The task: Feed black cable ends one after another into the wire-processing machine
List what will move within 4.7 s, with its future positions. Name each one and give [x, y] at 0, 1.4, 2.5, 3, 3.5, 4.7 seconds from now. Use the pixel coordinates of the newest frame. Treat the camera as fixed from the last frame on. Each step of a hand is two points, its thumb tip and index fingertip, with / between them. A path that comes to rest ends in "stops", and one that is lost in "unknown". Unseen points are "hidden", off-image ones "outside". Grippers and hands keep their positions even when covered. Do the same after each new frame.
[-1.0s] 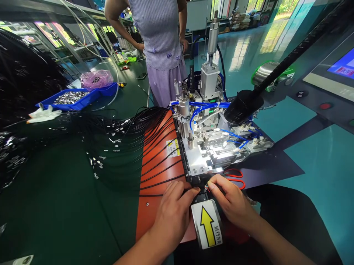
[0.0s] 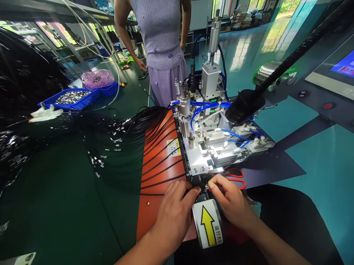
single black cable: [154, 194] [153, 195] [153, 195] [151, 194] hidden [157, 183]
left hand: [192, 196]/[200, 190] [192, 197]/[200, 190] [189, 197]/[196, 194] [180, 200]/[193, 186] [173, 189]/[183, 187] [202, 196]/[203, 201]
right hand: [210, 182]/[212, 193] [214, 184]/[207, 183] [212, 183]/[212, 190] unknown

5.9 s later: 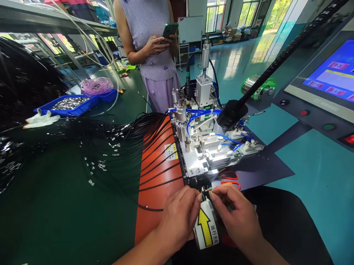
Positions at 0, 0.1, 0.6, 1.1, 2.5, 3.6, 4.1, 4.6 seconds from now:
left hand: [199, 197]/[198, 205] [198, 196]/[198, 205] [198, 198]/[199, 206] [198, 199]/[199, 206] [188, 196]/[199, 192] [192, 197]/[198, 194] stops
right hand: [213, 194]/[211, 196] [212, 193]/[210, 195] [216, 188]/[215, 192] [210, 186]/[214, 197] [207, 183]/[208, 192] [207, 188]/[209, 198] [210, 185]/[207, 186] [208, 186]/[205, 189]

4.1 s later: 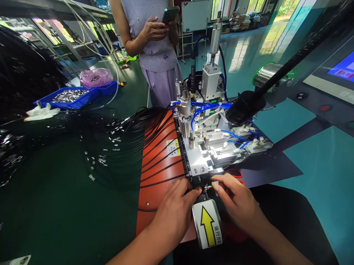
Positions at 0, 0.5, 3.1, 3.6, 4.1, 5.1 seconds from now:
single black cable: [153, 211] [152, 211] [172, 189] stops
small bunch of black cables: hidden hidden [144, 91] [176, 205] [180, 207] [181, 207]
left hand: [193, 199]/[203, 194] [193, 199]/[203, 193] [155, 84]/[155, 87] [173, 207]/[169, 220] [174, 204]/[161, 225] [175, 205]/[159, 221]

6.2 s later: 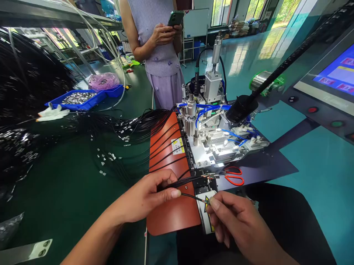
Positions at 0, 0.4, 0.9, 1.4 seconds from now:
right hand: [209, 198]/[209, 219] [209, 197]/[209, 218] [213, 191]/[215, 212] [214, 180]/[214, 194]

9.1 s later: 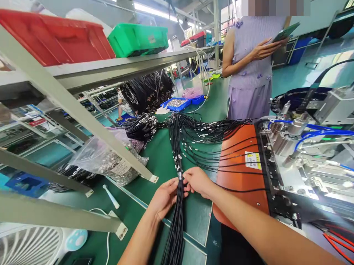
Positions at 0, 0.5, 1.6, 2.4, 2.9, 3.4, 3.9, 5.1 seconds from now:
left hand: [182, 182]/[185, 182] [187, 183]/[189, 178] [185, 183]/[189, 177] [186, 189]/[185, 182] [183, 181]/[183, 179] [181, 178]/[183, 183] [179, 177]/[178, 182] [174, 182]/[176, 184]
right hand: [179, 174]/[180, 179] [184, 175]/[184, 180] [181, 176]/[184, 184] [181, 182]/[183, 188] [180, 183]/[181, 187] [178, 183]/[178, 187] [179, 184]/[182, 188] [181, 177]/[178, 178]

